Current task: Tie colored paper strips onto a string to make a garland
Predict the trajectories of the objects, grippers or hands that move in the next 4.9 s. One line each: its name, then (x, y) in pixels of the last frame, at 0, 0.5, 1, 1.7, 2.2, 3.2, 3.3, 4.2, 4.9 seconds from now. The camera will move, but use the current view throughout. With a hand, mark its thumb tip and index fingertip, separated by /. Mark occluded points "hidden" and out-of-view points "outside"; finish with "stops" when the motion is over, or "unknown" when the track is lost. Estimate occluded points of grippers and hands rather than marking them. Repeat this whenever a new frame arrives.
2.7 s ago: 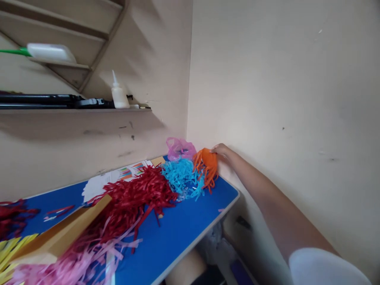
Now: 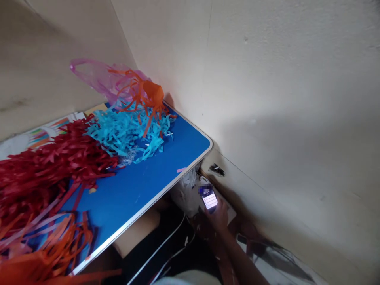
orange fringed paper sheet: hidden hidden outside hidden (78, 251) (62, 266) (60, 268) (52, 275) (46, 268)
smartphone: (208, 198) (209, 198) (205, 230) hidden hidden hidden hidden hidden (165, 271)
right hand: (208, 206)/(216, 196) (210, 204)/(217, 197) (180, 221)/(180, 222) unknown

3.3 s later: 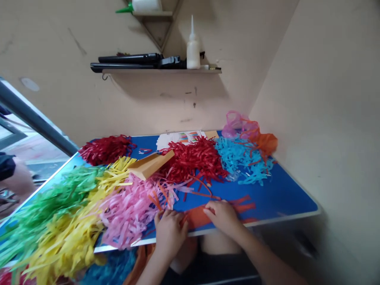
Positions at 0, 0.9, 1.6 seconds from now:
left hand: (185, 218)/(187, 217) (191, 221)/(191, 224) (196, 224)/(199, 215)

